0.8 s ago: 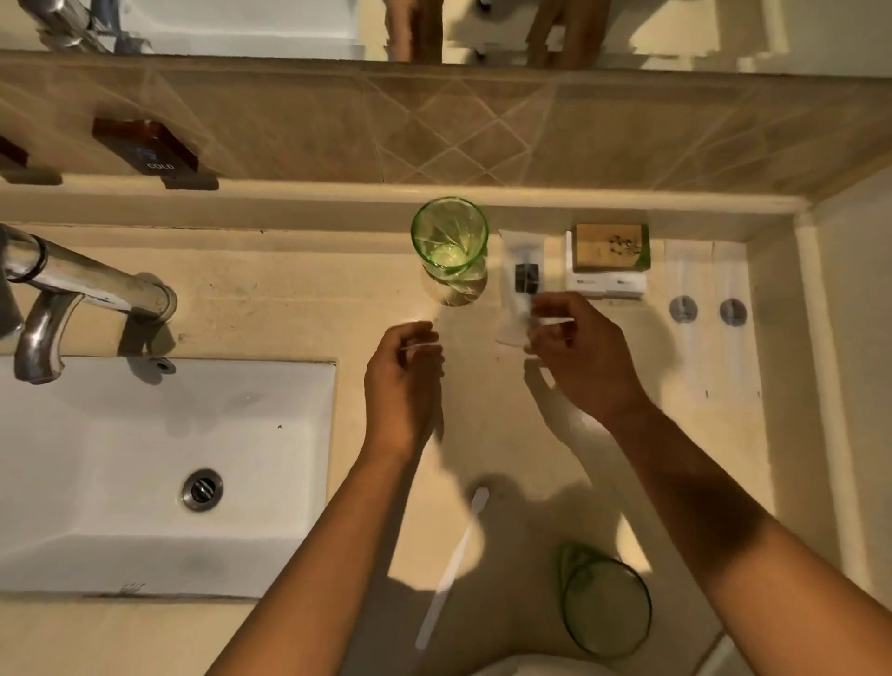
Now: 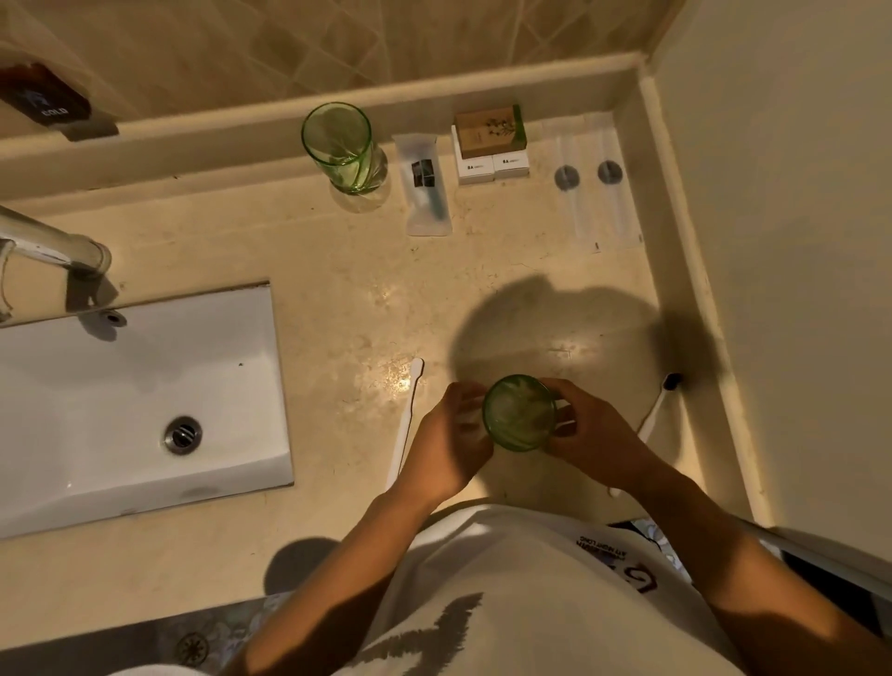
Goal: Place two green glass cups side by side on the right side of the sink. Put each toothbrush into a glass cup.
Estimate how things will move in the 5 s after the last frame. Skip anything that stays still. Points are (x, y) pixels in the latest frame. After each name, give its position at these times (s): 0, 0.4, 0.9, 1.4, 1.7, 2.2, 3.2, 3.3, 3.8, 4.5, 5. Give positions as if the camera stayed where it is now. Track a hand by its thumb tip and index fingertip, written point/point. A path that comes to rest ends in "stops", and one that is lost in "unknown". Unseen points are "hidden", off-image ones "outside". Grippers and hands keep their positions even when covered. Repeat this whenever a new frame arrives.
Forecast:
green glass cup: (520, 411) (454, 358) (296, 239) (256, 187) (255, 172) (249, 159) stops
white toothbrush with black bristles: (404, 424) (404, 424) (404, 424) (404, 424) (404, 424) (404, 424) (399, 423) (397, 423) (382, 209) (356, 89) (355, 107)
left hand: (492, 440)/(491, 392) (427, 397)/(422, 350) (278, 273)/(266, 253) (245, 225)/(233, 200) (238, 201)/(226, 171) (237, 191)/(221, 158) (354, 416)/(356, 397) (353, 406)/(352, 395) (345, 308)/(338, 272) stops
right hand: (535, 443)/(531, 388) (481, 390)/(480, 343) (323, 270)/(320, 224) (281, 220)/(287, 182) (286, 221)/(284, 173) (270, 206)/(276, 159) (392, 415)/(428, 439) (389, 409)/(413, 430) (390, 210)/(381, 223) (361, 96)/(364, 97) (357, 113)/(365, 111)

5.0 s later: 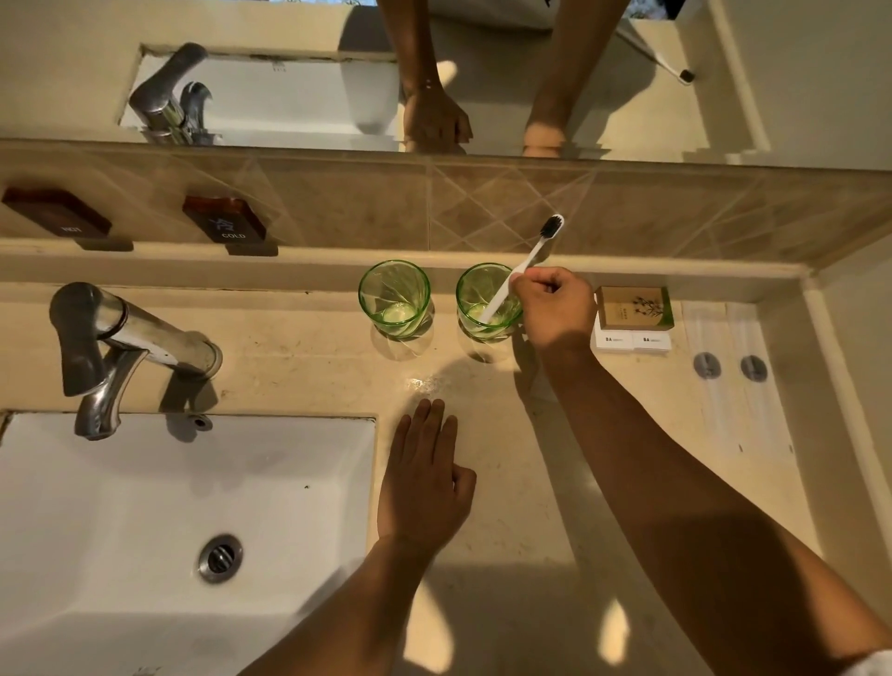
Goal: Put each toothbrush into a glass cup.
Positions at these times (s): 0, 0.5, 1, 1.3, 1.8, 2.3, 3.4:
white toothbrush with black bristles: outside outside outside outside outside (562, 411) (414, 274)
left hand: (455, 461)/(449, 418) (457, 460)/(449, 418) (453, 469)/(446, 427) (467, 476)/(469, 441) (441, 461)/(427, 429) (431, 457)/(423, 422) (436, 452)/(425, 417)
right hand: (517, 278)/(522, 275) (540, 301)/(546, 295) (664, 551)/(657, 541) outside (736, 645)/(745, 643) (544, 396)/(536, 399) (431, 271)/(420, 288)

